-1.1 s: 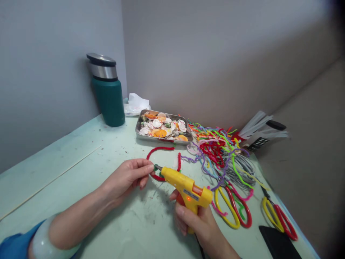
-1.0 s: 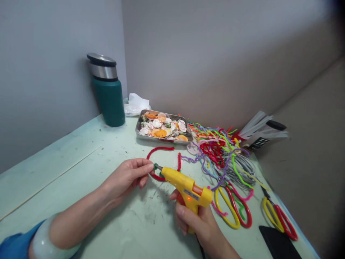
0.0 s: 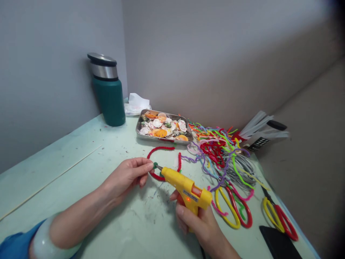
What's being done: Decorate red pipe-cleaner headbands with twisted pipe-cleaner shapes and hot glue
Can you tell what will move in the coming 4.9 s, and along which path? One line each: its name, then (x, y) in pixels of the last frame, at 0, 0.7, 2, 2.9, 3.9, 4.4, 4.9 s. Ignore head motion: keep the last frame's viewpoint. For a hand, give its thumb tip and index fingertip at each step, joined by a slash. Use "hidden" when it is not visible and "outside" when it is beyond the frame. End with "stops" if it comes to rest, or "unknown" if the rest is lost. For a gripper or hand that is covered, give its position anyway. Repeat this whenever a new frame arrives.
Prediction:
yellow hot glue gun: (187, 191) (186, 192) (184, 193) (187, 191) (176, 198) stops
right hand: (177, 204)/(170, 198) (175, 205)/(169, 199) (173, 207)/(169, 200) (178, 205)/(173, 199) (171, 213)/(170, 208) (170, 211)/(171, 208) (171, 210)/(172, 209)

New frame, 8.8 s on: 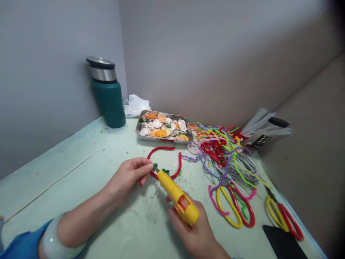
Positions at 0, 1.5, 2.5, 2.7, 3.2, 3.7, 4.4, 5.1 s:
yellow hot glue gun: (178, 197) (179, 197) (179, 196) (179, 196) (179, 196) (168, 202) (136, 212) (136, 212)
red pipe-cleaner headband: (164, 164) (164, 164) (164, 164) (164, 164) (164, 164) (164, 164) (162, 165) (169, 172)
small dark green pipe-cleaner coil: (155, 165) (156, 167) (156, 167) (156, 167) (156, 167) (147, 156) (154, 169) (163, 153)
left hand: (156, 164)/(154, 169) (157, 165)/(155, 170) (156, 165)/(154, 170) (156, 165)/(154, 170) (156, 165)/(154, 169) (148, 157)/(147, 160) (155, 167)/(151, 170) (157, 152)/(159, 156)
right hand: (172, 210)/(174, 212) (172, 209)/(176, 214) (172, 209)/(173, 213) (172, 208)/(174, 212) (172, 209)/(175, 213) (165, 216)/(162, 206) (164, 180)/(165, 181) (176, 157)/(169, 159)

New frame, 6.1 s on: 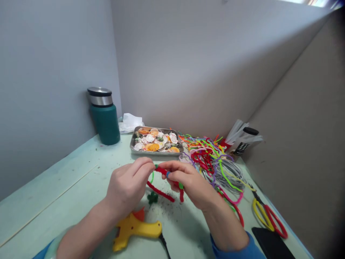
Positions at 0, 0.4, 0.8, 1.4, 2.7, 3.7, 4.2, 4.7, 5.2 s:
red pipe-cleaner headband: (164, 180) (162, 177) (161, 177) (164, 181) (158, 174) (159, 154) (162, 159) (158, 162) (146, 150)
small dark green pipe-cleaner coil: (156, 166) (157, 166) (159, 170) hidden hidden (144, 146) (150, 156) hidden hidden
left hand: (147, 171)/(154, 170) (150, 171)/(156, 169) (151, 169)/(155, 170) (158, 178)/(153, 192) (149, 165)/(143, 179) (151, 161)/(154, 167) (148, 160)/(157, 165) (149, 162)/(154, 168) (137, 153)/(141, 157)
right hand: (170, 178)/(159, 168) (170, 177)/(160, 165) (175, 178)/(164, 164) (175, 184)/(159, 174) (173, 174)/(173, 174) (166, 167)/(165, 172) (169, 167)/(168, 172) (166, 168)/(166, 174) (155, 204)/(155, 196)

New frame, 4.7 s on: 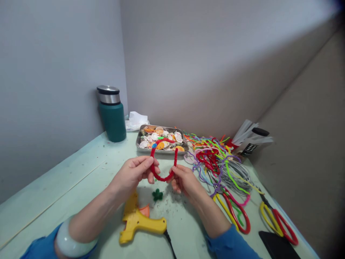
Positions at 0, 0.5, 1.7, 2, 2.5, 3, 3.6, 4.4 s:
yellow hot glue gun: (137, 221) (137, 221) (124, 202) (122, 199) (124, 185) stops
red pipe-cleaner headband: (164, 160) (152, 148) (142, 144) (138, 149) (164, 162) (165, 147) (163, 158) (165, 160)
small dark green pipe-cleaner coil: hidden hidden (136, 149) (142, 151) (149, 153) (154, 155) (153, 165) (158, 158)
dark green pipe-cleaner flower: (157, 195) (156, 197) (165, 169) stops
left hand: (155, 159)/(160, 165) (144, 150)/(148, 154) (127, 141)/(145, 150) (145, 154)/(149, 160) (160, 169)/(164, 178) (161, 162)/(162, 161) (164, 169)/(165, 170) (166, 168)/(171, 166)
right hand: (171, 166)/(171, 172) (160, 201)/(160, 193) (132, 213)/(138, 202) (141, 193)/(145, 195) (173, 175)/(167, 187) (176, 154)/(177, 159) (173, 170)/(172, 175) (171, 175)/(168, 176)

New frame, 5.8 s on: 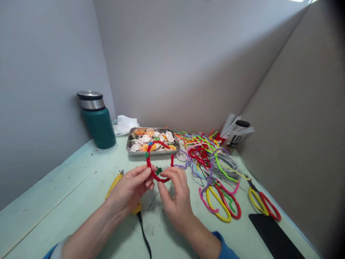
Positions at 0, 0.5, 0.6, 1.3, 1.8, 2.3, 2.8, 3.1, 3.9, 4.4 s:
red pipe-cleaner headband: (161, 161) (162, 163) (162, 162) (162, 162) (162, 161) (162, 163) (158, 160) (158, 160) (160, 159) (159, 152)
small dark green pipe-cleaner coil: (147, 155) (150, 157) (150, 157) (152, 159) (152, 159) (149, 157) (141, 152) (141, 151) (148, 156) (160, 165)
left hand: (152, 168)/(157, 170) (155, 170)/(159, 172) (155, 171)/(160, 172) (156, 172)/(161, 174) (156, 172)/(161, 175) (154, 169)/(159, 171) (147, 165)/(149, 163) (147, 165)/(149, 163) (153, 169)/(157, 171) (149, 172)/(157, 170)
right hand: (163, 183)/(161, 177) (163, 183)/(159, 183) (164, 183)/(160, 184) (164, 183)/(159, 182) (164, 183)/(159, 181) (163, 184)/(161, 180) (168, 181)/(165, 174) (168, 181)/(163, 177) (168, 177)/(163, 175) (164, 183)/(159, 181)

